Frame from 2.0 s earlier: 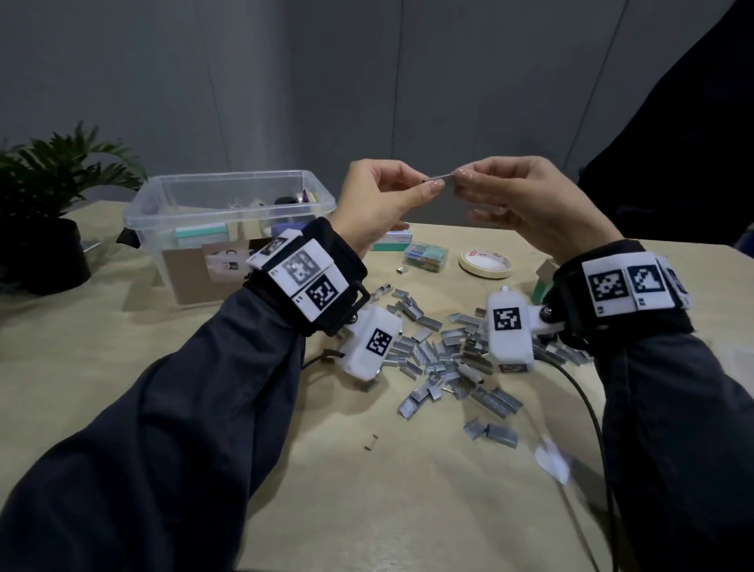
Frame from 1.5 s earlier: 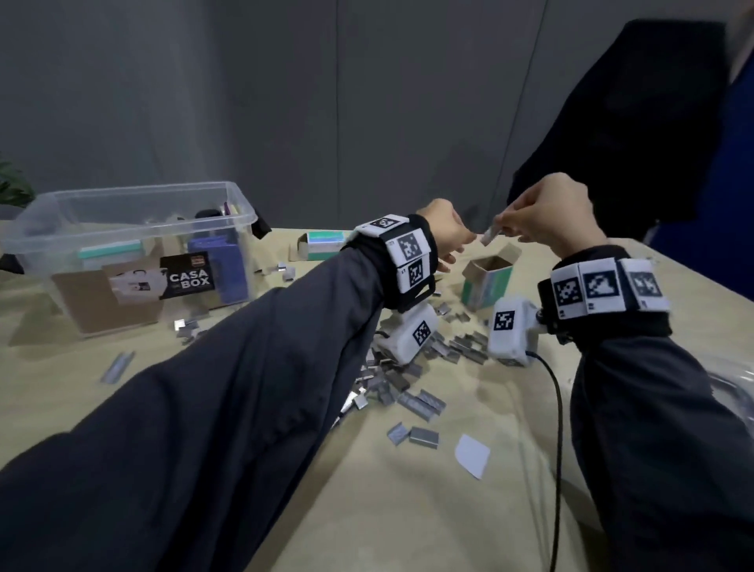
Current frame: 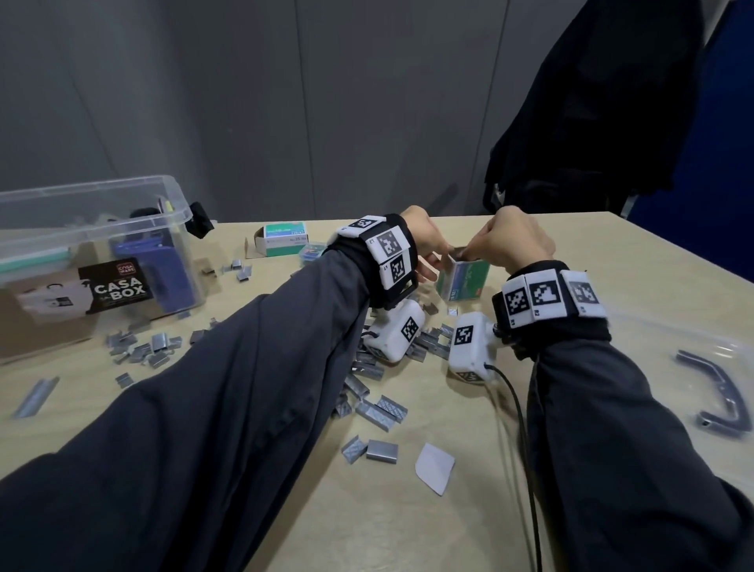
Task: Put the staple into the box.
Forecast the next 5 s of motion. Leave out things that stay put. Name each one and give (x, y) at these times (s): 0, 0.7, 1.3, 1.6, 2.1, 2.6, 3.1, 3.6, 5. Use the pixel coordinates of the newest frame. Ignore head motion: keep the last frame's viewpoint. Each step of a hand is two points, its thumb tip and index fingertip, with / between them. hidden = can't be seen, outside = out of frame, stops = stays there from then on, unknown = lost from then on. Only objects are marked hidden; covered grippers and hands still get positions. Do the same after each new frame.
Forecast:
silver staple strip: hidden hidden hidden hidden hidden hidden (346, 334) (313, 286) (326, 262)
silver staple strip: hidden hidden hidden hidden hidden hidden hidden (369, 374) (337, 267)
left hand: (451, 256)/(442, 261) (450, 239)/(435, 254) (359, 300)/(356, 303) (358, 304)/(366, 304) (393, 342)/(396, 325) (365, 343)/(364, 330) (356, 322)/(349, 323) (312, 277)/(308, 275) (328, 262)/(322, 260)
right hand: (451, 252)/(478, 243) (467, 245)/(486, 239) (459, 240)/(469, 247) (460, 221)/(485, 220) (400, 358)/(420, 331) (411, 343)/(415, 320) (381, 322)/(396, 307) (367, 375)/(372, 353) (341, 264)/(338, 266)

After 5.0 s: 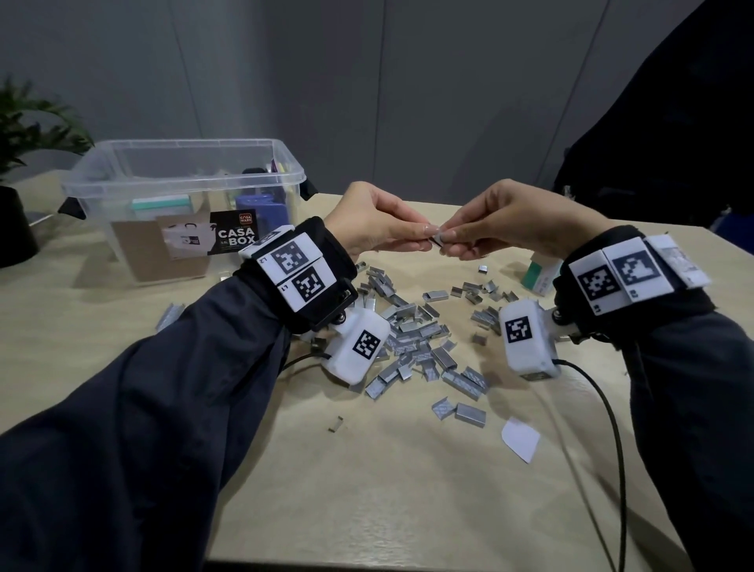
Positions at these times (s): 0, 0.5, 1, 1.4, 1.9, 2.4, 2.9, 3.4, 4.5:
silver staple strip: (431, 235) (427, 220) (440, 204) (522, 169) (552, 242) hidden hidden hidden hidden
silver staple strip: (438, 241) (431, 221) (441, 204) (524, 169) hidden hidden hidden hidden hidden
left hand: (434, 234)/(426, 232) (421, 219)/(409, 208) (431, 204)/(399, 190) (518, 176)/(477, 158) (539, 217)/(528, 204) (544, 231)/(551, 229) (528, 228)/(527, 239) (480, 272)/(490, 277) (532, 342)/(516, 321)
right hand: (444, 238)/(437, 240) (439, 215)/(434, 213) (445, 211)/(446, 198) (534, 163)/(533, 165) (557, 238)/(567, 236) (547, 247)/(558, 249) (555, 241)/(579, 228) (544, 312)/(557, 298) (600, 302)/(613, 300)

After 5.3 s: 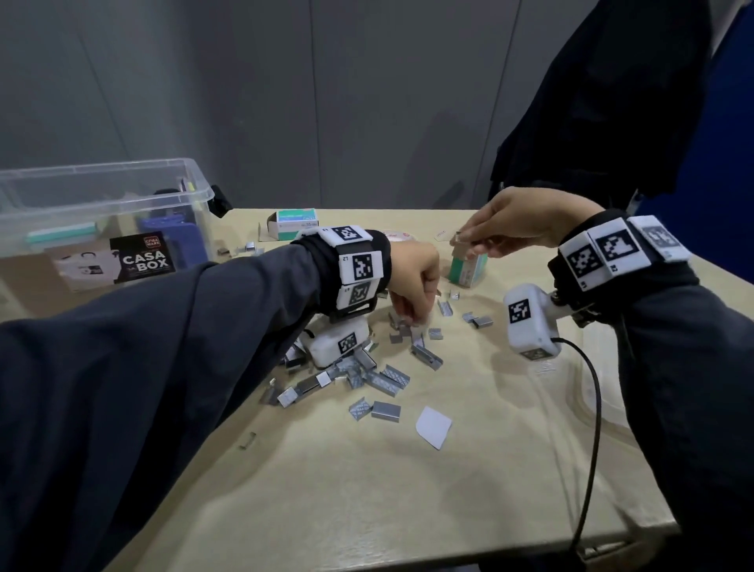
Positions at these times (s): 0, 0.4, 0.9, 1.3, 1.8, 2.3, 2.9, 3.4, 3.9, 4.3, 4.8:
silver staple strip: (456, 239) (478, 221) (466, 223) (463, 228) (439, 243) (451, 216) (470, 237) hidden hidden hidden hidden
silver staple strip: (445, 308) (445, 308) (436, 288) (428, 272) (434, 245) (449, 217) hidden hidden hidden hidden hidden
left hand: (427, 313)/(423, 309) (448, 319)/(449, 299) (445, 306)/(437, 297) (442, 268)/(427, 270) (431, 249)/(419, 243) (447, 222)/(433, 207) (442, 214)/(446, 213) (453, 217)/(460, 219) (372, 196)/(374, 203) (240, 281)/(240, 275) (296, 295)/(286, 291)
right hand: (466, 239)/(459, 248) (479, 207)/(465, 221) (466, 226)/(470, 221) (472, 227)/(466, 225) (447, 243)/(440, 240) (459, 207)/(456, 207) (466, 233)/(476, 229) (459, 245)/(475, 239) (459, 213)/(477, 196) (320, 278)/(333, 273) (344, 292)/(347, 290)

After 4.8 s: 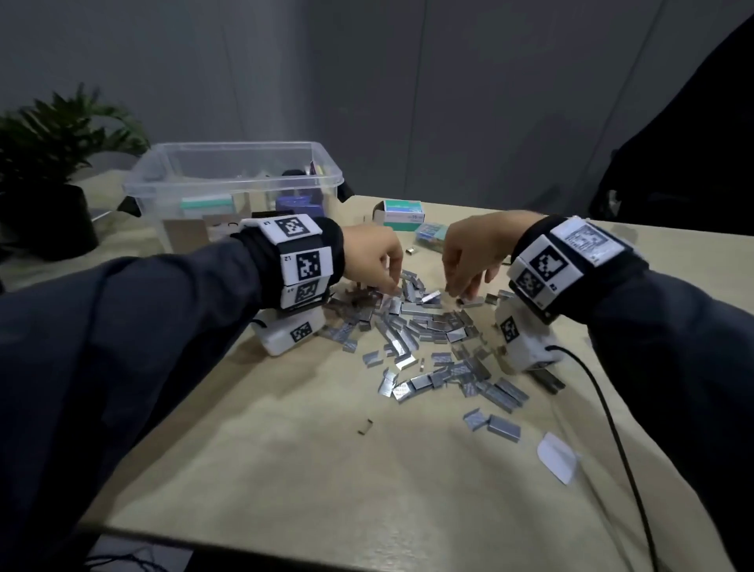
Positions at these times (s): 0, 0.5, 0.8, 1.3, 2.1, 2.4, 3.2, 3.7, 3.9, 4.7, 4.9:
silver staple strip: hidden hidden hidden (388, 200) (381, 236) (376, 239) (396, 220) (407, 217) stops
silver staple strip: hidden hidden hidden hidden hidden hidden (409, 219) (412, 205) (413, 201) (411, 201) (407, 207)
left hand: (406, 289)/(393, 282) (420, 266)/(398, 270) (417, 294)/(405, 284) (384, 204)/(383, 201) (371, 231)/(368, 223) (370, 232)/(361, 218) (387, 215)/(380, 208) (393, 211)/(380, 200) (395, 208)/(380, 197) stops
right hand: (454, 292)/(456, 291) (465, 315)/(455, 309) (472, 306)/(469, 301) (428, 340)/(444, 327) (426, 282)/(423, 278) (389, 319)/(406, 306) (423, 215)/(418, 209) (425, 207)/(407, 204) (426, 205)/(415, 203) (423, 196)/(412, 194) (415, 199)/(405, 198)

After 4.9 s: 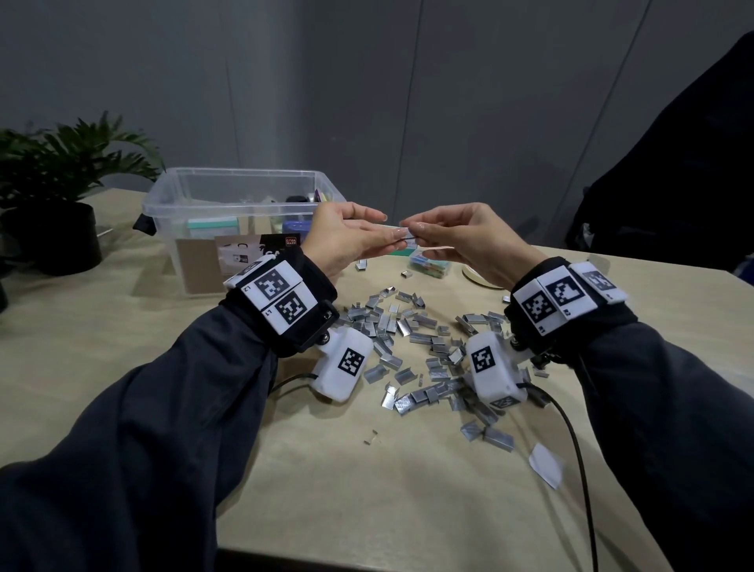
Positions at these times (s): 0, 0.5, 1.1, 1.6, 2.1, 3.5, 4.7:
silver staple strip: (408, 238) (409, 227) (411, 214) (413, 215) (414, 219) (420, 226) hidden
silver staple strip: (409, 235) (411, 226) (412, 214) (415, 215) (415, 218) (421, 226) hidden
left hand: (398, 235)/(382, 221) (407, 233)/(386, 208) (407, 227)/(388, 206) (402, 220)/(384, 203) (413, 225)/(391, 205) (411, 229)/(388, 212) (565, 243)/(556, 270)
right hand: (417, 228)/(407, 226) (431, 231)/(418, 221) (431, 215)/(420, 214) (433, 210)/(419, 209) (421, 215)/(416, 218) (428, 213)/(429, 207) (587, 269)/(582, 260)

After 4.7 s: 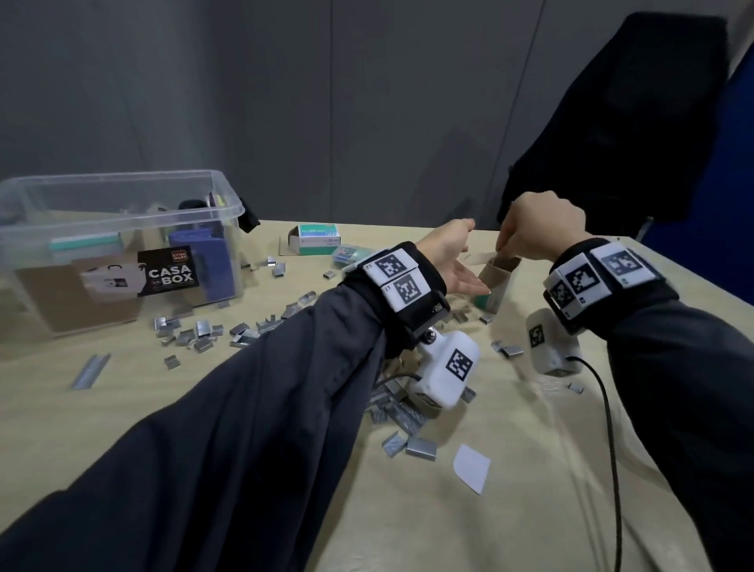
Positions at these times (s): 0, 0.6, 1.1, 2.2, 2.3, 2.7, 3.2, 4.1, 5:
silver staple strip: hidden hidden hidden hidden (305, 340) (308, 310) (278, 256) (257, 263) (272, 261)
silver staple strip: hidden hidden hidden hidden hidden hidden hidden (327, 357) (279, 252)
left hand: (477, 229)/(474, 256) (479, 222)/(471, 252) (286, 254)/(284, 269) (297, 321)/(280, 323) (304, 328)/(283, 325) (303, 314)/(296, 309) (279, 271)/(277, 257) (246, 266)/(253, 258) (260, 258)/(262, 255)
right hand: (503, 251)/(498, 243) (497, 265)/(502, 262) (400, 251)/(394, 252) (309, 354)/(315, 334) (312, 353)/(317, 336) (341, 338)/(338, 334) (349, 333)/(342, 330) (330, 361)/(334, 348) (286, 257)/(291, 245)

